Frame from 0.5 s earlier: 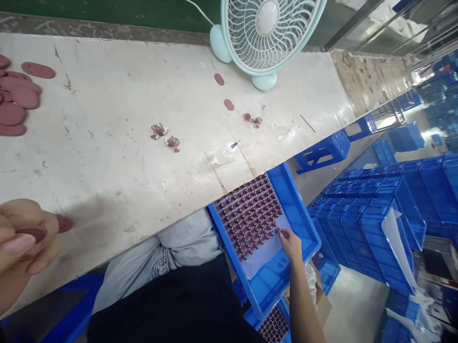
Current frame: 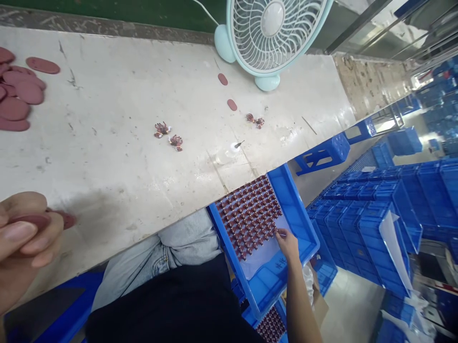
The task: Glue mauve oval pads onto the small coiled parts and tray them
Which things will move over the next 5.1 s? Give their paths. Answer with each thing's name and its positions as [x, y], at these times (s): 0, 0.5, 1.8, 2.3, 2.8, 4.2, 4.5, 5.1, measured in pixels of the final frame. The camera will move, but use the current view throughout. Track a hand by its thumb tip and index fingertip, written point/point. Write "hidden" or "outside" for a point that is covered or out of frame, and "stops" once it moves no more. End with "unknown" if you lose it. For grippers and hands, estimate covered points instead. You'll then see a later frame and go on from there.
translucent glue bottle: [226, 154] [226, 154] hidden [204, 233] hidden hidden [223, 144] [223, 144]
mauve oval pad: hidden [110, 234] [104, 243] [98, 246] [100, 244] [23, 245] [9, 251] [50, 238]
bunch of small coiled parts: hidden hidden hidden hidden hidden outside [100, 77] [171, 129]
right hand: [278, 228]/[279, 227] [269, 176]/[241, 179] unknown

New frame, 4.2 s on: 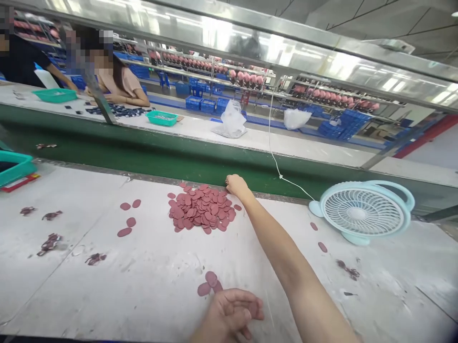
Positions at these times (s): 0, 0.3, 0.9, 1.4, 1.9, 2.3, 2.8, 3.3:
mauve oval pad: [250, 310] [255, 313] [252, 312] [249, 315] outside outside stops
small coiled part: [274, 251] [274, 251] [274, 251] [280, 298] outside outside stops
bunch of small coiled parts: [228, 182] [262, 222] [279, 252] stops
left hand: [252, 312]/[257, 301] [256, 318]/[260, 308] [251, 315]/[255, 304] [248, 321]/[250, 306] outside/[270, 330] outside outside outside
right hand: [223, 185]/[225, 180] [258, 223]/[260, 221] [285, 260]/[284, 247] [284, 297]/[278, 291] outside/[276, 341] outside stops

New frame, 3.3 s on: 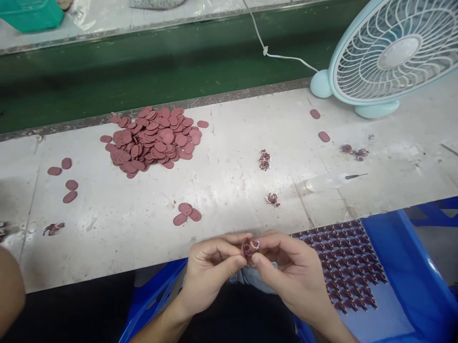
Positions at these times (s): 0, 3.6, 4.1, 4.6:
mauve oval pad: [185, 209] [256, 254] stops
left hand: [244, 257]/[244, 258] [253, 261]/[256, 243] stops

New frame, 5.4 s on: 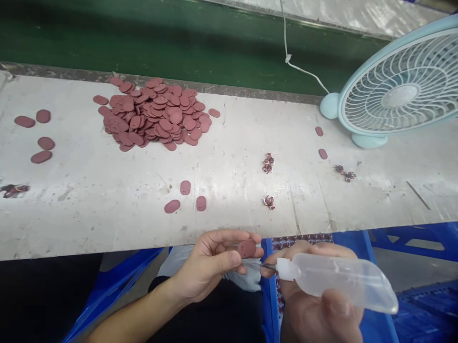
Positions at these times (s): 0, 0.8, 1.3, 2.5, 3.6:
translucent glue bottle: [336, 279] [326, 212] [321, 200] stops
mauve oval pad: [246, 249] [241, 247] [232, 237] [237, 249] [241, 251]
small coiled part: [268, 202] [268, 202] [270, 202] [249, 248] [251, 247]
left hand: [244, 256]/[249, 237] [239, 253]/[243, 235] [228, 238]/[233, 225] [237, 263]/[233, 252] [241, 261]/[242, 260]
right hand: [337, 284]/[324, 249] [336, 209]/[322, 198] [285, 217]/[276, 206] [246, 259]/[251, 241] [249, 261]/[254, 252]

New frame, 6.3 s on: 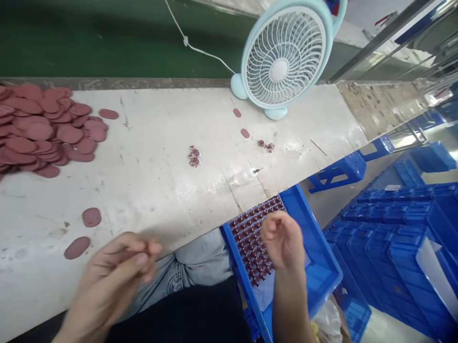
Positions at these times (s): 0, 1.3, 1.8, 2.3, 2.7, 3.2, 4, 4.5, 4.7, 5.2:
translucent glue bottle: [242, 177] hidden hidden hidden [227, 181] stops
mauve oval pad: [143, 253] [131, 268] [129, 265] [129, 265] [112, 267] [69, 265] [24, 278] outside outside [13, 291]
bunch of small coiled parts: [194, 156] [194, 156] [194, 156] [194, 156] [194, 156] [189, 154] [200, 195] stops
bunch of small coiled parts: hidden outside outside outside outside outside outside [14, 35] [138, 125] [176, 174]
small coiled part: hidden hidden hidden hidden hidden hidden [153, 191] [153, 191] [153, 191] [167, 193]
left hand: [149, 250]/[141, 247] [155, 265]/[171, 239] [153, 262]/[169, 239] [155, 260]/[171, 238] [143, 258]/[158, 238] [104, 255]/[124, 232] unknown

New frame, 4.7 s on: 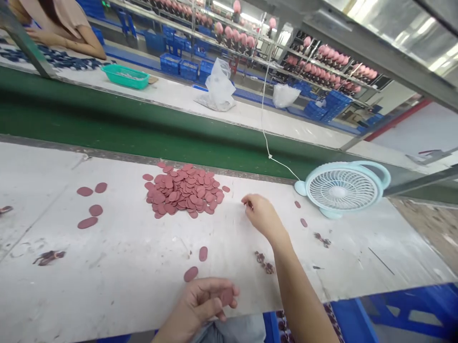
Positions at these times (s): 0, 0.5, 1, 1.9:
mauve oval pad: [225, 296] [225, 293] [238, 303] [258, 317]
bunch of small coiled parts: [248, 204] [255, 241] stops
small coiled part: [260, 257] [261, 259] [274, 296] [272, 313]
left hand: [224, 298]/[232, 285] [226, 294]/[230, 282] [238, 309]/[241, 291] [257, 329]/[255, 322]
right hand: [246, 202]/[241, 201] [265, 264]/[260, 263] [269, 298]/[267, 291] [268, 319]/[268, 318]

